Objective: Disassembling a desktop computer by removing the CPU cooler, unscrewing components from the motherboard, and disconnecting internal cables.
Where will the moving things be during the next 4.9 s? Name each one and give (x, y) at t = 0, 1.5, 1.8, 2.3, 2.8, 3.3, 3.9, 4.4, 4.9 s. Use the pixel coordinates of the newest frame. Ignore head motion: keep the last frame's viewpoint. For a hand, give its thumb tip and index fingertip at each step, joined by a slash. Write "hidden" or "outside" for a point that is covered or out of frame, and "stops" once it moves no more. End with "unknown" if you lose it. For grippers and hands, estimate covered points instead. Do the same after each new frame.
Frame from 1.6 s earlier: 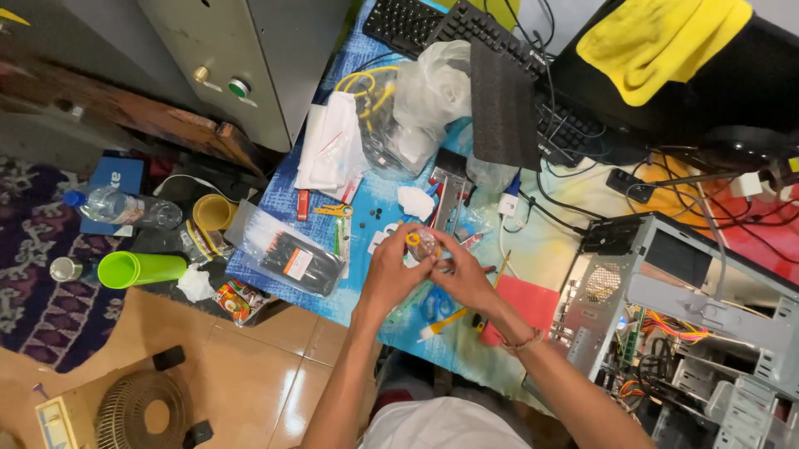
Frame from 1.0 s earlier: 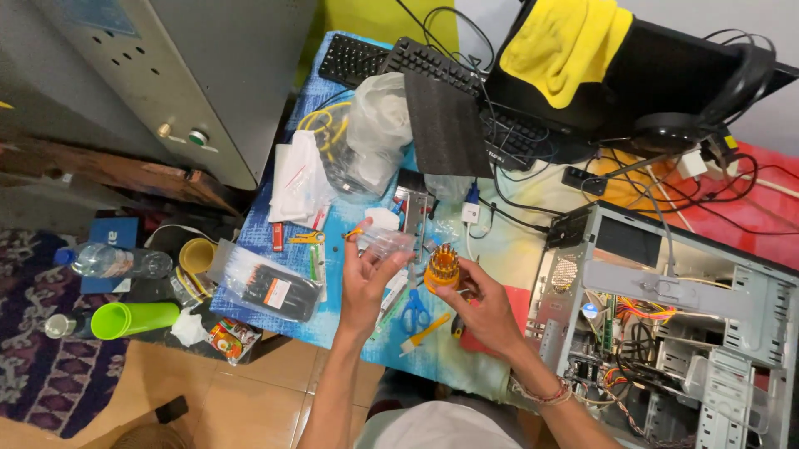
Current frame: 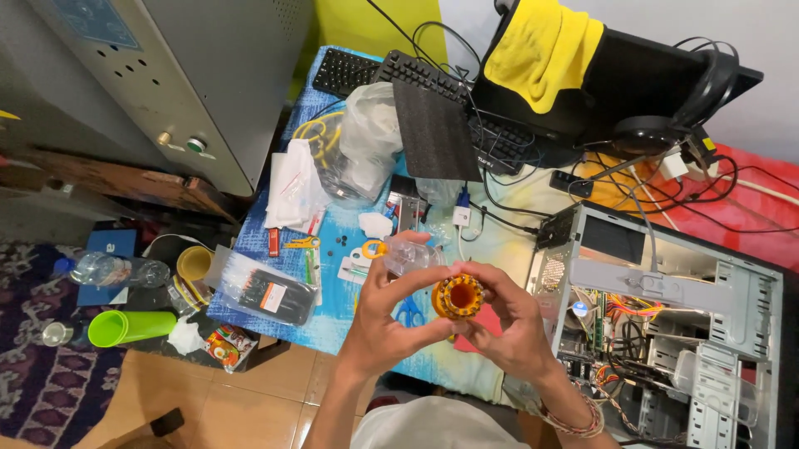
orange screwdriver bit holder: (459, 297) (472, 328) (462, 329) (433, 329) (416, 334) (415, 337) (419, 334) stops
clear plastic cover with orange loop: (408, 258) (409, 288) (401, 291) (371, 296) (348, 312) (345, 316) (348, 319) (343, 323) (342, 324)
left hand: (460, 321)/(453, 272) (467, 350)/(461, 315) (454, 348)/(448, 322) (426, 348)/(417, 326) (393, 340)/(393, 336) (392, 348)/(389, 345) (397, 354)/(395, 344) (396, 351)/(390, 350) (404, 363)/(387, 350)
right hand: (455, 322)/(459, 270) (473, 345)/(462, 299) (478, 347)/(455, 296) (426, 354)/(423, 298) (418, 353)/(400, 313) (425, 357)/(400, 328) (430, 354)/(404, 327) (423, 359)/(404, 323) (412, 368)/(418, 316)

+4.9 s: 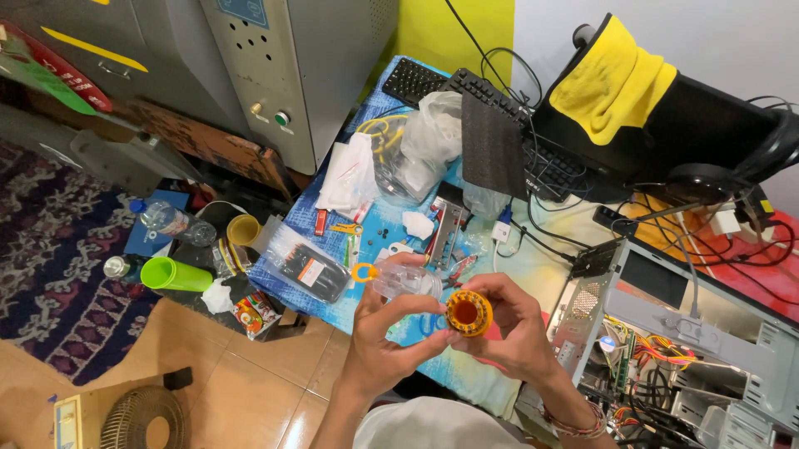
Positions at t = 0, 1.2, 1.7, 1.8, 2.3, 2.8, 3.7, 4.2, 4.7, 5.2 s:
orange screwdriver bit holder: (468, 313) (451, 321) (455, 329) (456, 326) (458, 314) (474, 311) (471, 301) stops
clear plastic cover with orange loop: (403, 282) (387, 280) (409, 286) (402, 282) (415, 276) (435, 303) (429, 318) (436, 304) stops
left hand: (452, 328)/(440, 311) (413, 316)/(409, 282) (433, 320)/(426, 278) (429, 318)/(433, 285) (465, 335)/(460, 284) (456, 309)/(455, 270) (439, 332)/(421, 301) (444, 314)/(442, 300) (451, 318)/(441, 299) (450, 324)/(441, 301)
right hand: (452, 342)/(465, 296) (439, 350)/(444, 301) (449, 349)/(442, 321) (448, 344)/(439, 311) (450, 337)/(453, 293) (459, 325)/(470, 298) (462, 313)/(473, 291) (477, 331)/(483, 308) (472, 320)/(476, 325) (477, 325)/(483, 320)

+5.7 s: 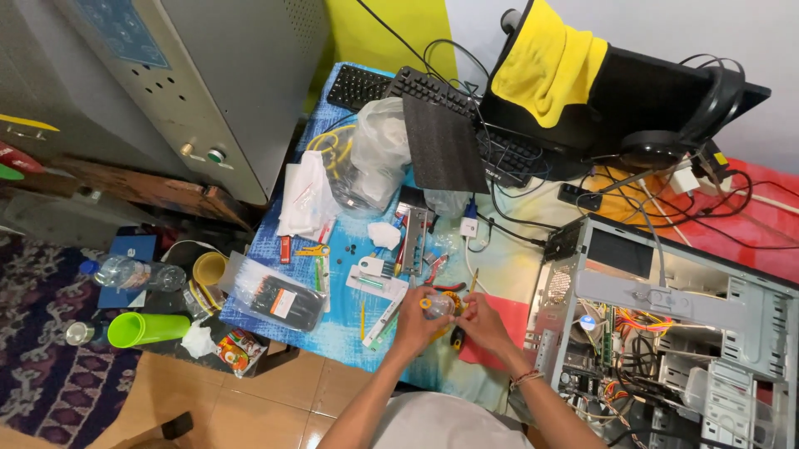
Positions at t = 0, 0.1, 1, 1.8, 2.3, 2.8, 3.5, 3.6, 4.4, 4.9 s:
clear plastic cover with orange loop: (438, 306) (446, 304) (450, 303) stops
left hand: (455, 321)/(436, 295) (458, 319)/(441, 292) (421, 316)/(443, 293) (554, 356)/(553, 363) (680, 388)/(690, 395) (749, 391)/(738, 406) (745, 388)/(753, 387) (725, 389)/(750, 390) (724, 394)/(710, 361) (642, 380)/(635, 358)
right hand: (455, 323)/(462, 303) (458, 321)/(467, 302) (479, 305)/(475, 319) (600, 322)/(591, 347) (735, 374)/(722, 388) (776, 390)/(769, 395) (752, 382)/(735, 387) (753, 386)/(740, 386) (730, 398)/(732, 407) (652, 374)/(650, 380)

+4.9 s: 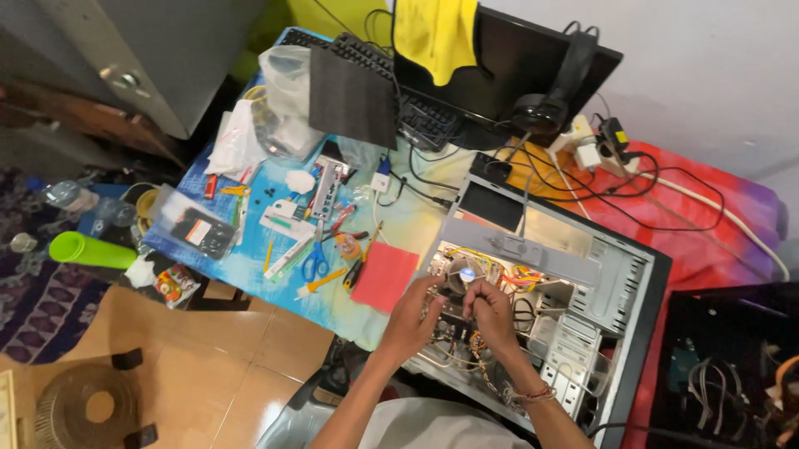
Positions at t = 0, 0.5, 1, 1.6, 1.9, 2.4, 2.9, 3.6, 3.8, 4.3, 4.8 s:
yellow and black screwdriver: (357, 267) (357, 267) (357, 267) (357, 267) (357, 267) (367, 274) (372, 261) (515, 336) (520, 342) (516, 340) (495, 325)
left hand: (440, 293)/(446, 278) (385, 286)/(381, 271) (397, 290)/(395, 241) (350, 241)/(379, 251) (321, 275)/(324, 261) (351, 286)/(353, 272) (340, 263)/(350, 269) (466, 298)/(467, 297) (467, 311)/(468, 311) (475, 310)/(476, 321) (500, 327)/(495, 322)
right hand: (475, 303)/(467, 305) (418, 268)/(408, 284) (394, 234)/(350, 234) (380, 233)/(379, 222) (367, 246)/(368, 228) (364, 273)/(379, 270) (363, 259)/(372, 265) (524, 336)/(514, 348) (526, 342)/(514, 356) (517, 347)/(511, 346) (490, 333)/(496, 331)

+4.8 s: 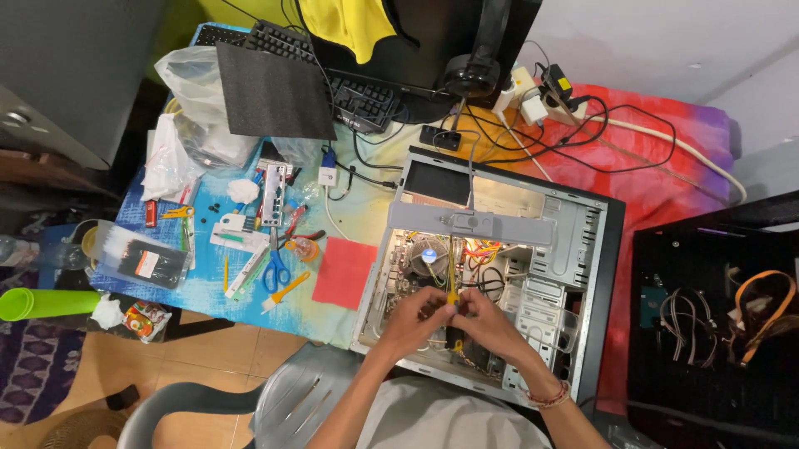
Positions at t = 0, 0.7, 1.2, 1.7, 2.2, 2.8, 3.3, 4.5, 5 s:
yellow and black screwdriver: (451, 306) (405, 274) (366, 249) (362, 235) (374, 235) stops
left hand: (453, 308)/(450, 303) (403, 280)/(401, 271) (356, 250)/(364, 234) (364, 248)/(360, 240) (444, 297)/(437, 271) (455, 298)/(442, 267) (419, 276)/(419, 268) (398, 197)/(405, 188) (388, 186)/(403, 183)
right hand: (446, 315)/(454, 310) (411, 293)/(403, 276) (394, 257)/(388, 241) (381, 235)/(379, 227) (459, 280)/(458, 269) (457, 274)/(466, 253) (442, 268)/(445, 249) (399, 156)/(398, 148) (397, 149)/(395, 142)

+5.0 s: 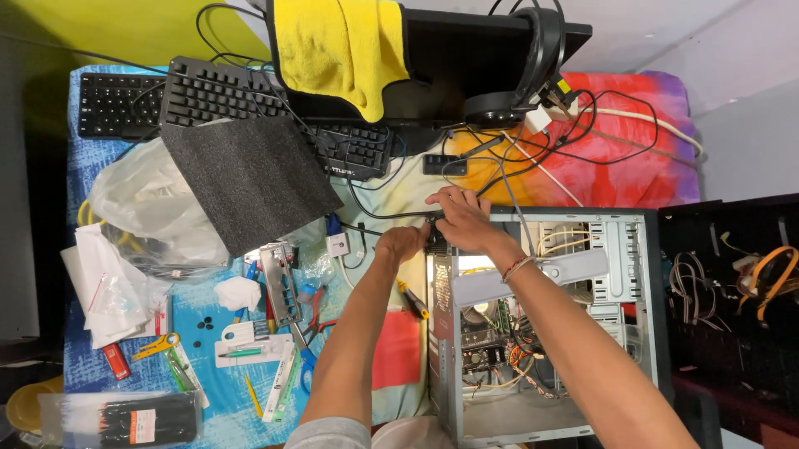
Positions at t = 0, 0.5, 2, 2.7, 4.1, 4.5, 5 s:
left hand: (411, 241)/(421, 230) (405, 241)/(419, 231) (418, 252)/(408, 239) (421, 287)/(438, 265) (512, 356)/(497, 373) (515, 368)/(504, 363) (498, 371)/(475, 354)
right hand: (442, 221)/(430, 208) (439, 219)/(430, 207) (441, 222)/(434, 209) (438, 228)/(435, 212) (524, 363)/(519, 378) (535, 361)/(529, 373) (499, 344)/(506, 315)

